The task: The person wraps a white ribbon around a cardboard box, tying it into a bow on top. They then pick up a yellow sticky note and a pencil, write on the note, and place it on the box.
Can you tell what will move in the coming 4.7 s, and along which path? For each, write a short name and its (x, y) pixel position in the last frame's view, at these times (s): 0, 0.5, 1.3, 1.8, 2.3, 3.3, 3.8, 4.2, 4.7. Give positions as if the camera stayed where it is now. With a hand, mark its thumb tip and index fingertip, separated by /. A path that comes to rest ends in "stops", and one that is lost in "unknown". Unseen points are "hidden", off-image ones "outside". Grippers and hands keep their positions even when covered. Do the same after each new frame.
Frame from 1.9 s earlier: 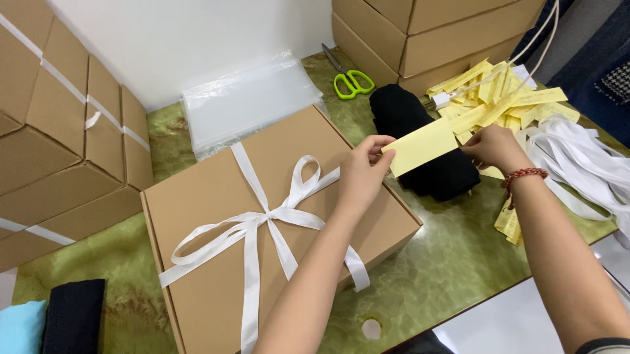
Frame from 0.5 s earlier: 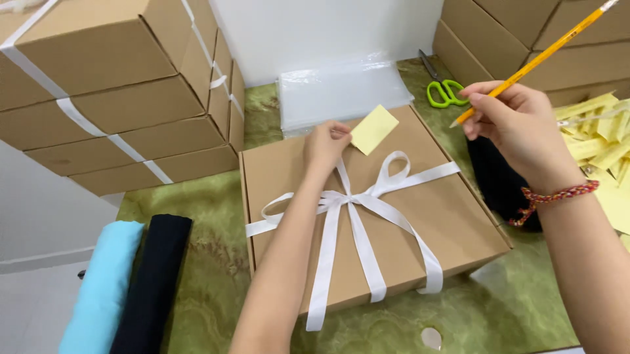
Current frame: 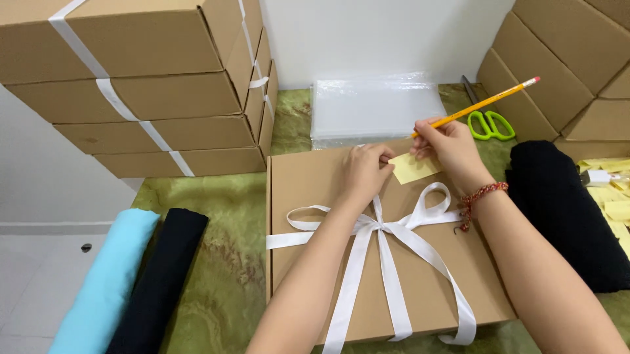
yellow sticky note: (414, 165) (409, 169) (402, 167) stops
orange pencil with pink eraser: (474, 107) (460, 113) (454, 112) (431, 110) (428, 111) (432, 110) (430, 107) (433, 107) (436, 105)
left hand: (391, 167)/(393, 158) (390, 164)/(392, 160) (380, 160)/(374, 148) (380, 158)/(366, 143) stops
right hand: (417, 122)/(413, 129) (406, 135)/(405, 142) (398, 136)/(398, 144) (393, 144)/(395, 150) (391, 143)/(394, 149) (395, 144)/(396, 149) (395, 144)/(398, 149) (397, 143)/(400, 149) (400, 140)/(403, 149)

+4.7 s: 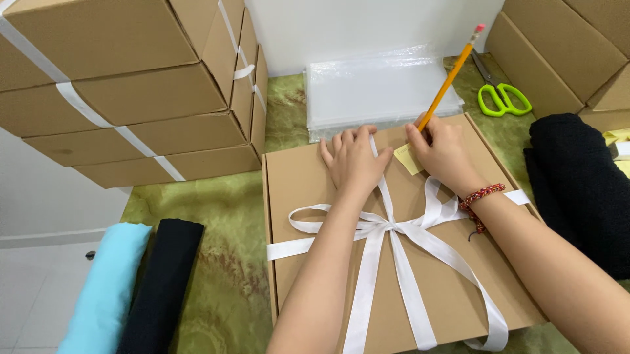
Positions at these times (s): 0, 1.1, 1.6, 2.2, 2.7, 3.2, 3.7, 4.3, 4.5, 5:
orange pencil with pink eraser: (448, 83) (447, 85) (458, 84) (471, 79) (461, 79) (462, 79) (470, 77) (466, 80) (461, 79) (467, 81)
right hand: (408, 125)/(412, 135) (412, 127)/(415, 133) (415, 125)/(416, 131) (422, 120)/(423, 126) (419, 124)/(421, 129) (421, 123)/(422, 129) stops

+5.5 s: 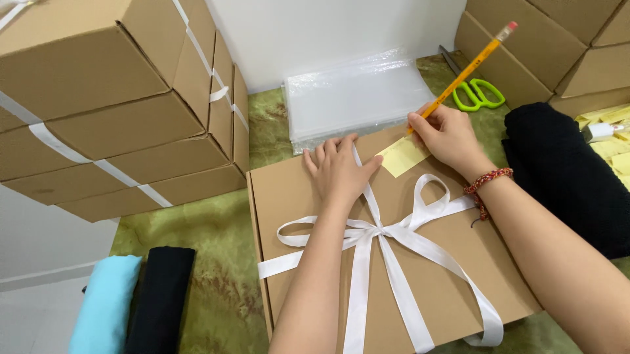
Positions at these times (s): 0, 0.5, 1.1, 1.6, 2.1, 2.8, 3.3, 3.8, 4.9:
orange pencil with pink eraser: (461, 79) (445, 80) (447, 79) (449, 76) (457, 75) (459, 73) (461, 69) (498, 79) (420, 97)
right hand: (411, 117)/(410, 124) (407, 121)/(406, 126) (409, 119)/(412, 126) (411, 117)/(417, 125) (412, 113)/(420, 123) (419, 111)/(423, 120) (421, 111)/(426, 118) (427, 105)/(423, 109) (389, 138)/(390, 145)

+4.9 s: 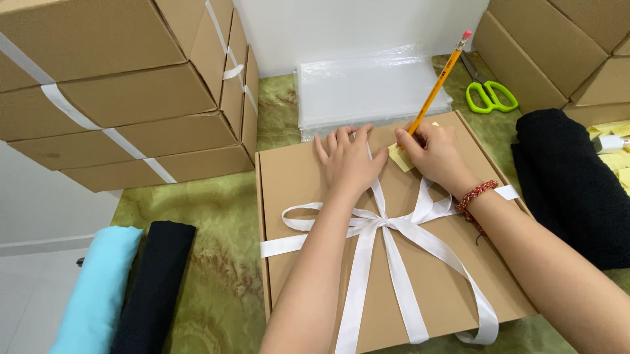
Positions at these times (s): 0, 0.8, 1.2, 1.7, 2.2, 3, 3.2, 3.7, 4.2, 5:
yellow sticky note: (404, 155) (414, 148) (419, 146) (422, 146) (425, 148) (416, 154) (412, 156) (414, 153) (407, 159) (406, 159)
orange pencil with pink eraser: (435, 91) (471, 87) (511, 84) (531, 84) (530, 85) (505, 90) (485, 89) (501, 92) (451, 90) (448, 91)
left hand: (385, 151)/(368, 128) (385, 150)/(380, 145) (385, 148)/(381, 151) (389, 147)/(387, 149) (394, 147)/(390, 149) (388, 154)/(382, 153) (397, 158)/(388, 147) (394, 159)/(389, 149) (388, 155)/(385, 150) (390, 155)/(386, 149)
right hand: (400, 130)/(399, 139) (432, 104)/(426, 119) (458, 92)/(445, 107) (463, 93)/(448, 106) (462, 91)/(446, 103) (443, 104)/(431, 111) (423, 113)/(414, 120) (427, 115)/(422, 118) (406, 133)/(405, 141) (406, 132)/(406, 142)

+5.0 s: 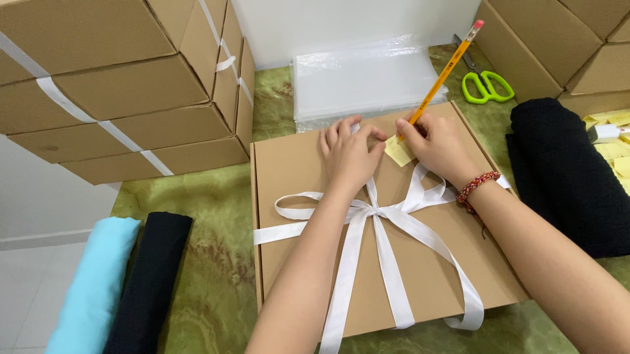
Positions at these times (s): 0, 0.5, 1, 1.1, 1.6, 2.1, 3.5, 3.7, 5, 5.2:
right hand: (400, 122)/(400, 132) (402, 120)/(403, 128) (403, 120)/(404, 131) (403, 121)/(406, 132) (406, 118)/(414, 133) (410, 116)/(413, 128) (410, 113)/(415, 128) stops

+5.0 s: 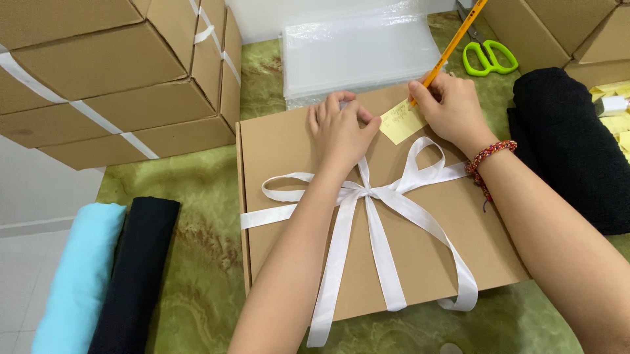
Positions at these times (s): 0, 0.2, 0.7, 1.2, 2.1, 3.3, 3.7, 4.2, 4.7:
yellow sticky note: (403, 121) (401, 121) (403, 120) (404, 120) (404, 120) (407, 119) (407, 119) (410, 118) (422, 117)
orange pencil with pink eraser: (449, 50) (447, 51) (448, 51) (450, 51) (453, 51) (468, 45) (462, 48) (481, 43) (551, 21)
left hand: (378, 122)/(368, 124) (376, 121)/(366, 124) (378, 122)/(368, 124) (378, 122)/(368, 124) (377, 123)/(368, 126) (377, 123)/(368, 125) (378, 123)/(368, 125) (379, 124)/(371, 126) (389, 122)/(382, 123)
right hand: (414, 83)/(414, 94) (411, 85)/(414, 98) (416, 84)/(416, 95) (418, 82)/(420, 93) (421, 80)/(427, 94) (426, 75)/(428, 89) (428, 76)/(431, 89) (439, 72)/(438, 88) (503, 50)/(501, 77)

